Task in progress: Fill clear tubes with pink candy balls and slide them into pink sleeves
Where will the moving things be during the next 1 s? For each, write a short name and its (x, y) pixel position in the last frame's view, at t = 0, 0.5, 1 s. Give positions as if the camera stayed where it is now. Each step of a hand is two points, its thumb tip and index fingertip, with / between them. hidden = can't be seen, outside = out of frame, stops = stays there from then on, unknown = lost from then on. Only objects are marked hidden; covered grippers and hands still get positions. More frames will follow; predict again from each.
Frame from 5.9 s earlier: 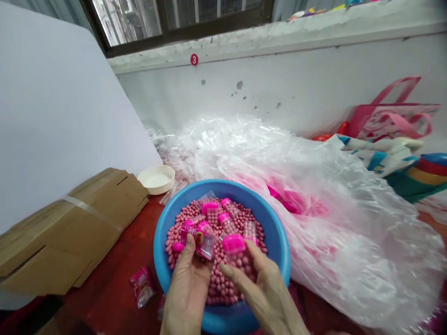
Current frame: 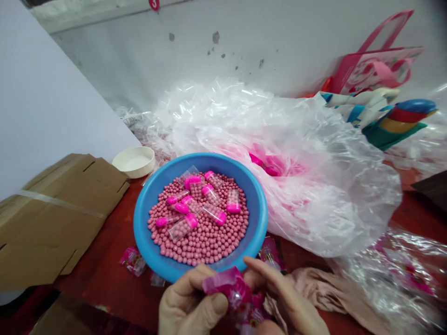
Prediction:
pink printed sleeve: hidden (203, 258) (190, 230)

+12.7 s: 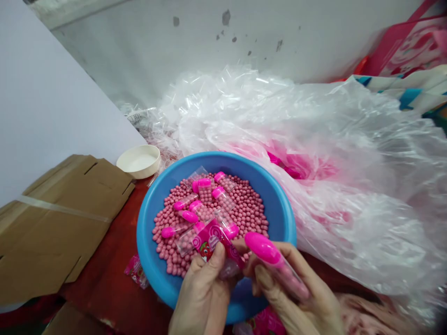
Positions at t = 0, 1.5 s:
pink printed sleeve: (217, 247) (197, 242)
clear candy tube with pink cap: (276, 264) (249, 244)
left hand: (226, 238)/(240, 237) (186, 224)/(187, 214)
right hand: (252, 259)/(254, 255) (220, 247)/(226, 245)

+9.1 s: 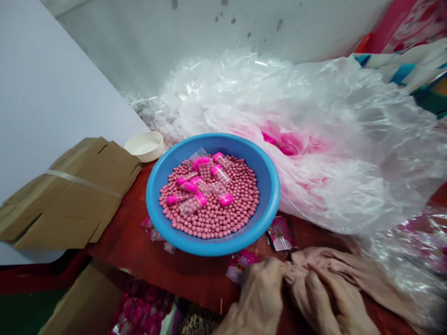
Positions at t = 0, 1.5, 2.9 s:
pink printed sleeve: hidden (219, 276) (186, 199)
left hand: (277, 268)/(280, 266) (212, 269)/(206, 280) (179, 195)/(178, 188)
right hand: (316, 283)/(311, 267) (232, 284)/(222, 257) (220, 202)/(228, 203)

